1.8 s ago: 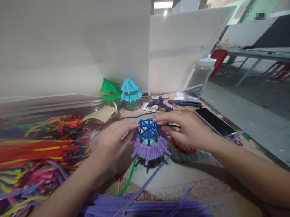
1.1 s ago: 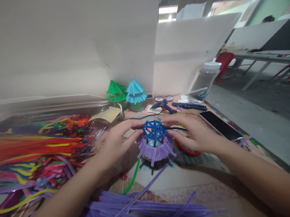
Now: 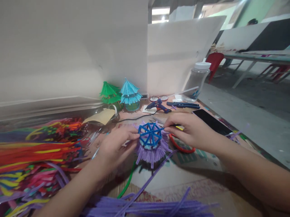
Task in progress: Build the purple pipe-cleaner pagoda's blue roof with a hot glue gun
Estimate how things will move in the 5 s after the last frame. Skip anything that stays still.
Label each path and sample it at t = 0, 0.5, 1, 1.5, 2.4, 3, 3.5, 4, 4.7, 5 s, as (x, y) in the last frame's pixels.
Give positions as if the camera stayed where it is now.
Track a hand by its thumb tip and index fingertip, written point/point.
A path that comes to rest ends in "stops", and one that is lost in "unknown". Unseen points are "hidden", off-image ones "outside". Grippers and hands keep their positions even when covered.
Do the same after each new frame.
purple pipe-cleaner pagoda with blue roof frame: (150, 143) (148, 143) (148, 142) (146, 140) (146, 140) (146, 141) (145, 142) (146, 142) (130, 121) (131, 121)
dark blue hot glue gun: (157, 105) (157, 105) (157, 105) (157, 105) (157, 105) (157, 105) (157, 105) (156, 103) (176, 114) (162, 130)
blue pipe cleaner: (163, 128) (158, 129) (157, 126) (158, 126) (161, 125) (160, 124) (164, 124) (166, 124) (142, 98) (140, 99)
left hand: (135, 139)/(137, 139) (133, 138)/(146, 126) (132, 136)/(148, 127) (145, 141)/(141, 117) (140, 137)/(139, 118) (132, 132)/(134, 130) (131, 130)/(133, 132) (136, 138)/(135, 126) (124, 124)/(122, 119) (125, 126)/(122, 121)
right hand: (164, 129)/(165, 132) (159, 129)/(156, 130) (159, 127)/(156, 127) (153, 138)/(150, 125) (157, 129)/(153, 119) (164, 117)/(165, 121) (163, 109)/(163, 103) (156, 108)/(157, 106) (169, 124)/(169, 121) (156, 141)/(159, 135)

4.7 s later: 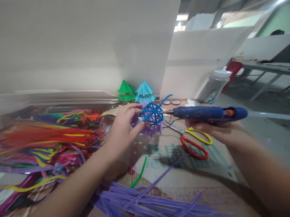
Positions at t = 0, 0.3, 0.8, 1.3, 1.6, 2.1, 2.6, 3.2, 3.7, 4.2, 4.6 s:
purple pipe-cleaner pagoda with blue roof frame: (151, 118) (152, 119) (152, 119) (152, 120) (153, 120) (153, 120) (154, 121) (145, 119) (151, 126) (158, 134) (158, 132)
dark blue hot glue gun: (206, 115) (193, 127) (191, 126) (192, 126) (194, 126) (199, 127) (198, 126) (208, 105) (171, 104) (169, 105) (169, 105)
blue pipe cleaner: (165, 99) (163, 99) (164, 101) (164, 101) (165, 101) (167, 102) (167, 101) (159, 96) (164, 104) (174, 115) (171, 115)
left hand: (144, 121)/(143, 115) (145, 122)/(143, 117) (147, 123)/(145, 118) (147, 123)/(145, 118) (148, 124)/(146, 118) (149, 124)/(146, 118) (149, 124)/(146, 119) (142, 115)/(139, 112) (145, 118)/(144, 115) (151, 129)/(152, 126) (151, 129)/(152, 122)
right hand: (192, 125)/(190, 122) (180, 138)/(178, 134) (178, 136)/(177, 133) unknown

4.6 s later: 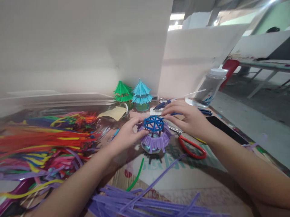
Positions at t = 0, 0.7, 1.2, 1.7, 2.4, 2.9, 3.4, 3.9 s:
purple pipe-cleaner pagoda with blue roof frame: (155, 133) (155, 136) (155, 135) (154, 134) (153, 132) (141, 138) (141, 135) (145, 132)
blue pipe cleaner: (167, 115) (148, 124) (149, 121) (160, 119) (165, 128) (159, 155) (165, 138) (165, 138)
left hand: (148, 131)/(148, 123) (150, 132)/(151, 125) (150, 131)/(151, 124) (148, 130)/(150, 122) (144, 129)/(150, 124) (142, 127)/(146, 121) (134, 125)/(138, 115) (153, 140)/(148, 122)
right hand: (165, 115)/(162, 116) (150, 123)/(150, 126) (152, 117)/(151, 120) (163, 119)/(161, 122) (169, 126)/(168, 129) (168, 117)/(173, 121) (170, 110)/(174, 105) (163, 110)/(166, 110)

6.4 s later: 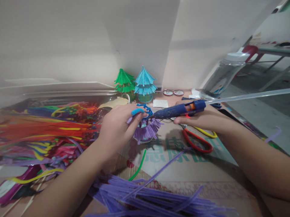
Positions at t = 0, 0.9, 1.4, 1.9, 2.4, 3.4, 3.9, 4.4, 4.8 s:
purple pipe-cleaner pagoda with blue roof frame: (145, 124) (144, 124) (144, 125) (145, 123) (153, 122) stops
dark blue hot glue gun: (179, 111) (187, 95) (166, 97) (169, 97) stops
blue pipe cleaner: (137, 112) (137, 108) (156, 134) (162, 131) (170, 125) (166, 122) (165, 120) (164, 118) (165, 118)
left hand: (143, 115)/(144, 113) (141, 113)/(143, 112) (146, 122)/(144, 107) (144, 126)/(144, 103) (155, 127)/(151, 108) (156, 126)/(150, 107) (154, 124)/(143, 100) (130, 102)/(129, 95) (150, 121)/(146, 104)
right hand: (171, 121)/(174, 117) (181, 104)/(181, 111) (163, 101)/(168, 100) (178, 100)/(180, 101) (169, 130)/(172, 123) (171, 125)/(173, 129) (168, 124)/(170, 128) (168, 123)/(169, 126) (168, 122)/(168, 124)

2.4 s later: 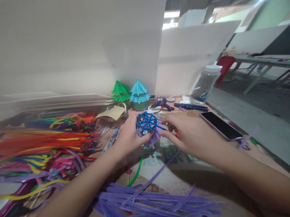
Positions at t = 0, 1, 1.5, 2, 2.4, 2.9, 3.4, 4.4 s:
purple pipe-cleaner pagoda with blue roof frame: (148, 127) (148, 127) (147, 127) (146, 128) (147, 126) (147, 126) (149, 130) (151, 135)
blue pipe cleaner: (161, 128) (159, 126) (158, 125) (157, 123) (157, 122) (158, 123) (158, 128) (153, 123)
left hand: (150, 131)/(145, 114) (150, 131)/(144, 113) (149, 129)/(137, 107) (126, 110)/(125, 104) (145, 126)/(141, 111) (144, 124)/(134, 102) (151, 130)/(139, 106) (149, 126)/(145, 111)
right hand: (161, 132)/(163, 126) (163, 128)/(165, 132) (161, 128)/(163, 131) (160, 126)/(162, 129) (161, 126)/(161, 128) (160, 126)/(161, 128) (160, 131)/(160, 132) (157, 122)/(159, 126)

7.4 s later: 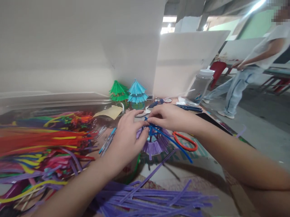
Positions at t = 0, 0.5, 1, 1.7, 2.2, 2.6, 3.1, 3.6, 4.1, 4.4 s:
purple pipe-cleaner pagoda with blue roof frame: (152, 137) (151, 135) (148, 123) (148, 129) (154, 124) (154, 122) (153, 127) (151, 130) stops
blue pipe cleaner: (173, 141) (170, 136) (153, 125) (157, 130) (162, 131) (166, 120) (168, 112) (161, 122) (167, 114) (180, 122)
left hand: (147, 128)/(150, 125) (149, 129)/(152, 126) (147, 126)/(149, 129) (147, 126)/(148, 128) (152, 134)/(155, 136) (148, 130)/(149, 132) (151, 120)/(148, 125) (148, 120)/(149, 112) (139, 118)/(142, 118) (158, 137)/(159, 138)
right hand: (149, 119)/(149, 123) (149, 122)/(149, 123) (154, 126)/(153, 130) (158, 134)/(160, 137) (164, 132)/(179, 144) unknown

